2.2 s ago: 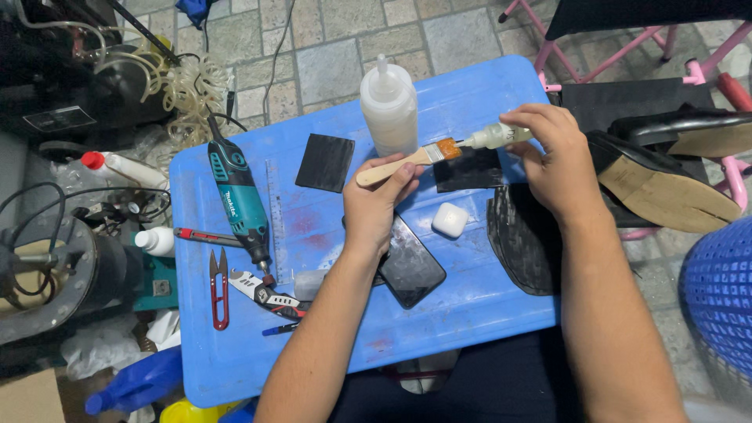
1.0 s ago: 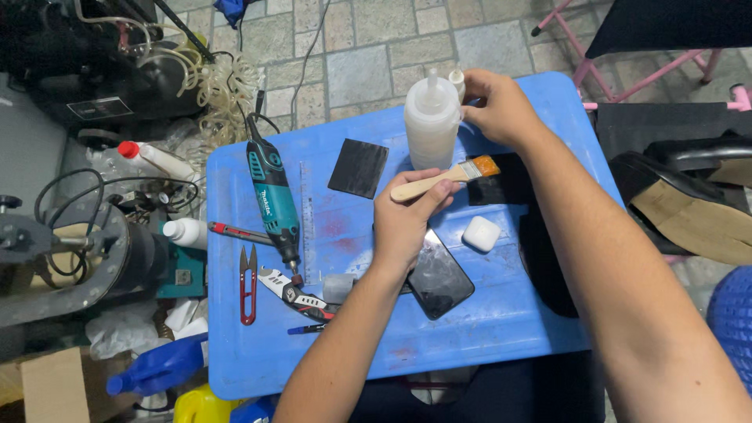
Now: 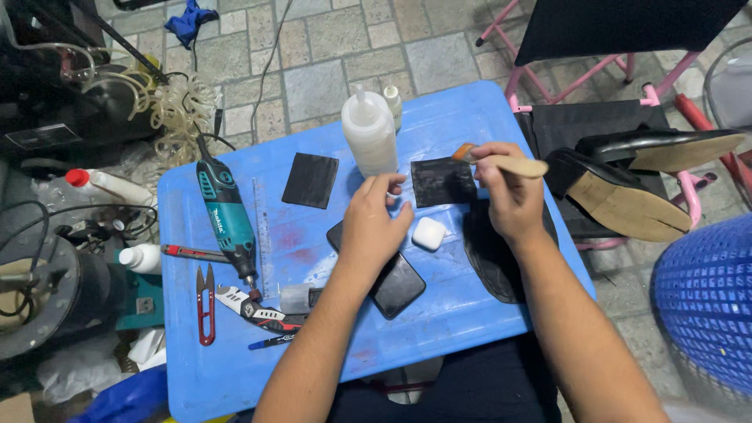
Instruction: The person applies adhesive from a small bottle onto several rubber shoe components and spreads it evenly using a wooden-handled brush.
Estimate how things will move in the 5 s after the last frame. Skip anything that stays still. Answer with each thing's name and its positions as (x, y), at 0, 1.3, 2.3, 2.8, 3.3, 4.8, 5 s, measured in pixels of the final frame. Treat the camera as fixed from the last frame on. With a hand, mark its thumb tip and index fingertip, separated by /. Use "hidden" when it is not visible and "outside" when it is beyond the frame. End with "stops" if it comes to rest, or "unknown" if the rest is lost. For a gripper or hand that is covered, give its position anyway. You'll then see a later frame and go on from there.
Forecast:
wooden-handled brush: (499, 161) (462, 143) (538, 133) (511, 137) (470, 162) (492, 175) (538, 171)
left hand: (411, 203)/(404, 178) (434, 200)/(419, 192) (434, 200)/(419, 193) (427, 200)/(419, 191) (421, 200)/(415, 191) (398, 172)/(393, 187) (398, 173)/(394, 186)
right hand: (482, 164)/(477, 157) (460, 142)/(452, 140) (529, 131)/(527, 128) (501, 136)/(498, 134) (466, 164)/(462, 161) (489, 176)/(488, 171) (526, 168)/(525, 164)

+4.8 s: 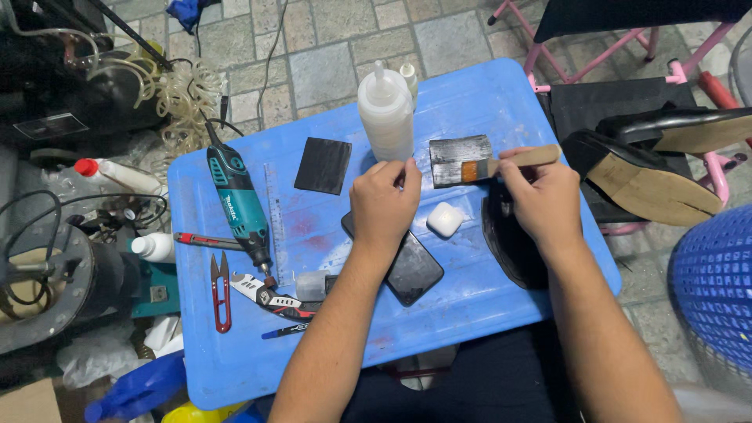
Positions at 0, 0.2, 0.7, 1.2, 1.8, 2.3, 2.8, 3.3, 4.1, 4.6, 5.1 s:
wooden-handled brush: (509, 162) (557, 157) (491, 171) (553, 156) (530, 142) (573, 140) (597, 140) (634, 135) (616, 168) (584, 200) (616, 175)
square black rubber heel piece: (459, 161) (459, 161) (459, 161) (459, 161) (459, 161) (478, 158) (493, 106) (493, 95) stops
rounded black rubber half sole: hidden hidden hidden hidden hidden hidden hidden hidden (511, 183) (491, 177) (535, 162)
left hand: (412, 161)/(406, 176) (412, 161)/(407, 175) (410, 160)/(405, 175) (410, 163)/(405, 176) (409, 163)/(403, 179) (465, 182)/(471, 101) (487, 138)/(482, 57) (539, 189)/(523, 151) (495, 184)/(470, 173) (463, 175)/(436, 145) (491, 165)/(471, 116)
right hand: (505, 163)/(504, 158) (545, 154)/(543, 150) (485, 174)/(484, 168) (544, 154)/(539, 150) (525, 141)/(524, 137) (567, 134)/(567, 129) (595, 134)/(594, 128) (634, 132)/(632, 125) (613, 176)/(608, 156) (566, 212)/(573, 196) (577, 181)/(609, 188)

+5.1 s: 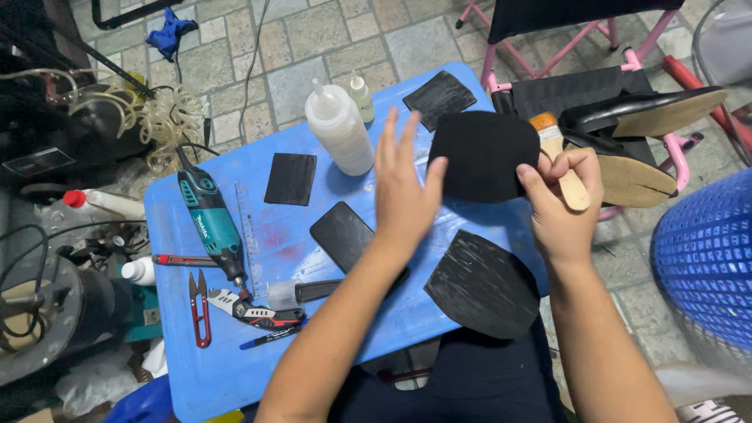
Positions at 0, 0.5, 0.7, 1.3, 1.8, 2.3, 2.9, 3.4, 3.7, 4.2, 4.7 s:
wooden-handled brush: (559, 162) (574, 174) (578, 171) (527, 157) (483, 178) (433, 189) (383, 192) stops
small adhesive bottle: (362, 100) (362, 100) (362, 100) (362, 100) (362, 100) (362, 100) (362, 100) (389, 85) (431, 135) (429, 145) (427, 141)
rounded black rubber half sole: (484, 156) (490, 157) (491, 156) (447, 181) stops
left hand: (441, 163)/(413, 118) (534, 192)/(522, 121) (452, 120)/(435, 111) (391, 175)/(382, 186) (328, 213)/(325, 211) (422, 185)/(426, 201) (384, 192)/(389, 188) (377, 186)/(377, 184) stops
right hand: (525, 171)/(554, 175) (537, 171)/(569, 172) (541, 176)/(573, 174) (510, 164)/(519, 163) (499, 182)/(492, 182) (444, 204)/(449, 199) (369, 119)/(367, 66) (394, 109)/(393, 76) (456, 148)/(437, 118) (458, 151)/(436, 126) (453, 143)/(432, 121)

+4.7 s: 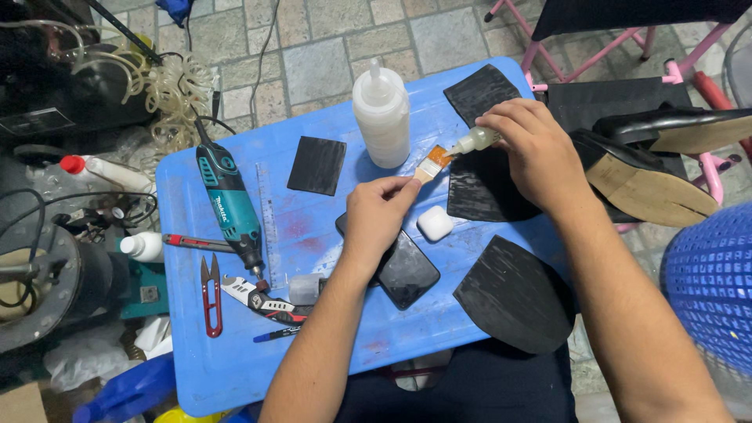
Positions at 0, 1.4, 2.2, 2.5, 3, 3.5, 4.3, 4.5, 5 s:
wooden-handled brush: (414, 184) (415, 184) (413, 183) (411, 184) (411, 186) (418, 186) (514, 151) (540, 147) (508, 138)
small adhesive bottle: (476, 141) (475, 136) (480, 136) (456, 104) (415, 83) stops
left hand: (417, 183)/(411, 180) (418, 183)/(411, 179) (417, 183)/(410, 181) (413, 183)/(410, 182) (409, 183)/(411, 187) (415, 184)/(416, 190) (501, 166)/(494, 171) (478, 196)/(469, 189) (471, 218)/(462, 195)
right hand: (499, 145)/(481, 120) (495, 139)/(481, 118) (498, 142)/(485, 119) (460, 125)/(458, 91) (420, 107)/(419, 78) (464, 149)/(469, 125) (535, 171)/(529, 150) (563, 152)/(557, 144) (520, 132)/(507, 129)

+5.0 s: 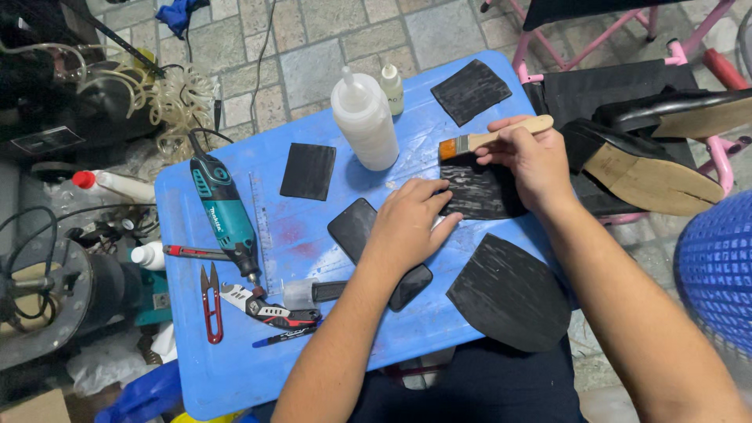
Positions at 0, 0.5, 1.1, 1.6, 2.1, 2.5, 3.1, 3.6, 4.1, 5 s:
wooden-handled brush: (496, 136) (496, 139) (519, 140) (572, 152) (525, 163) (598, 180) (574, 185) (486, 193) (601, 202) (575, 212)
left hand: (459, 220)/(450, 196) (460, 222)/(450, 194) (459, 223)/(448, 196) (455, 220)/(448, 203) (449, 219)/(446, 204) (448, 221)/(445, 206) (443, 219)/(441, 205) (440, 217)/(433, 213) (436, 217)/(427, 215) (428, 212)/(419, 212)
right hand: (508, 130)/(495, 127) (506, 133)/(496, 131) (527, 137)/(518, 137) (577, 148)/(568, 146) (528, 164)/(522, 160) (596, 177)/(586, 171) (578, 182)/(570, 177) (489, 195)/(479, 197) (604, 200)/(596, 194) (579, 212)/(568, 213)

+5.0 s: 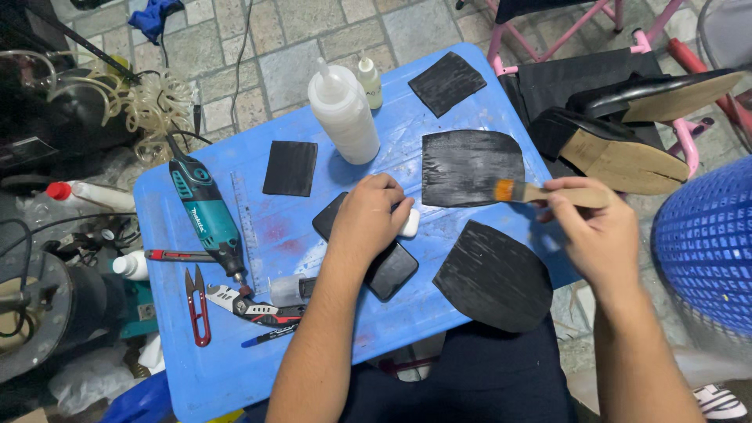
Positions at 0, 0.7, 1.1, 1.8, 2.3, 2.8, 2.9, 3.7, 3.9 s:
wooden-handled brush: (552, 194) (572, 193) (568, 194) (525, 180) (566, 170) (581, 163) (592, 154) (521, 142) (526, 140)
left hand: (411, 202)/(403, 202) (411, 202)/(403, 201) (410, 201)/(403, 199) (412, 200)/(405, 198) (411, 199)/(404, 198) (411, 200)/(404, 199) (411, 200)/(402, 199) (410, 198)/(403, 196) (416, 200)/(402, 184)
right hand: (556, 194)/(545, 195) (568, 194)/(561, 186) (568, 191)/(557, 191) (529, 181)/(519, 176) (572, 170)/(560, 169) (580, 157)/(573, 154) (586, 150)/(577, 147) (531, 141)/(522, 138) (532, 132)/(526, 135)

